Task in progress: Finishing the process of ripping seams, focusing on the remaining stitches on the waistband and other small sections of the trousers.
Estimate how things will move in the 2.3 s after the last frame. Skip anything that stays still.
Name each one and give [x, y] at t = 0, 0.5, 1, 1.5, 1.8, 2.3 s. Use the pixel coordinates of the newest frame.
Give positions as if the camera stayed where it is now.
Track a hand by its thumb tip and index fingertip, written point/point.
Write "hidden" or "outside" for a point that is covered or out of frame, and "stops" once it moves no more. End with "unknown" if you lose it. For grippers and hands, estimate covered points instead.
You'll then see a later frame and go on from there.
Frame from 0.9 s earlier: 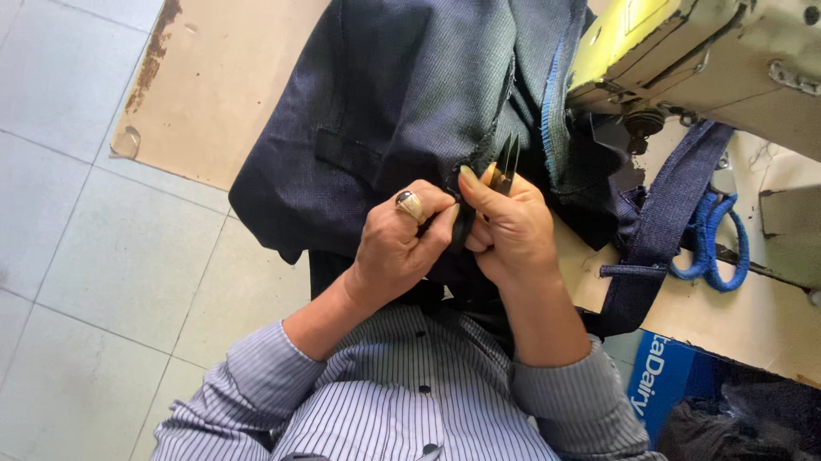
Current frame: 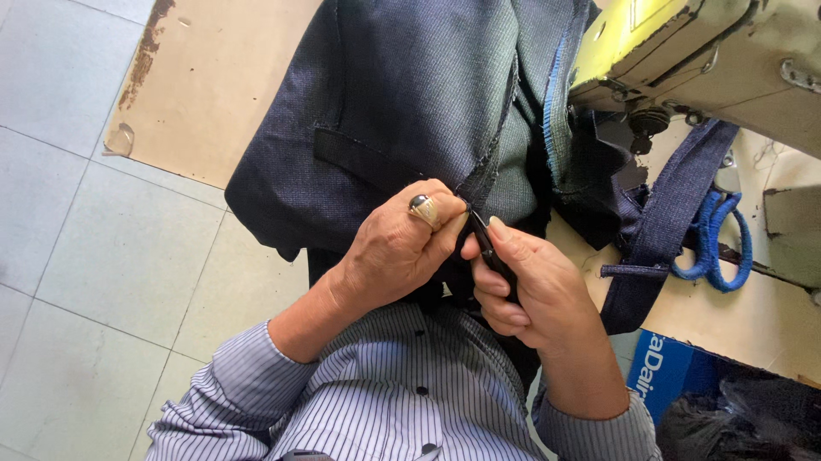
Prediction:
black thread snips: [493, 254] [483, 252] [508, 186] [492, 217] [504, 190] [500, 261]
left hand: [465, 213]/[466, 216] [453, 215]/[448, 222] [454, 205]/[456, 208] [446, 195]/[445, 207] [453, 212]/[455, 229] [461, 212]/[462, 218]
right hand: [497, 224]/[464, 250] [475, 215]/[463, 252] [476, 185]/[477, 202] [459, 187]/[472, 203] [470, 187]/[478, 207] [509, 230]/[475, 255]

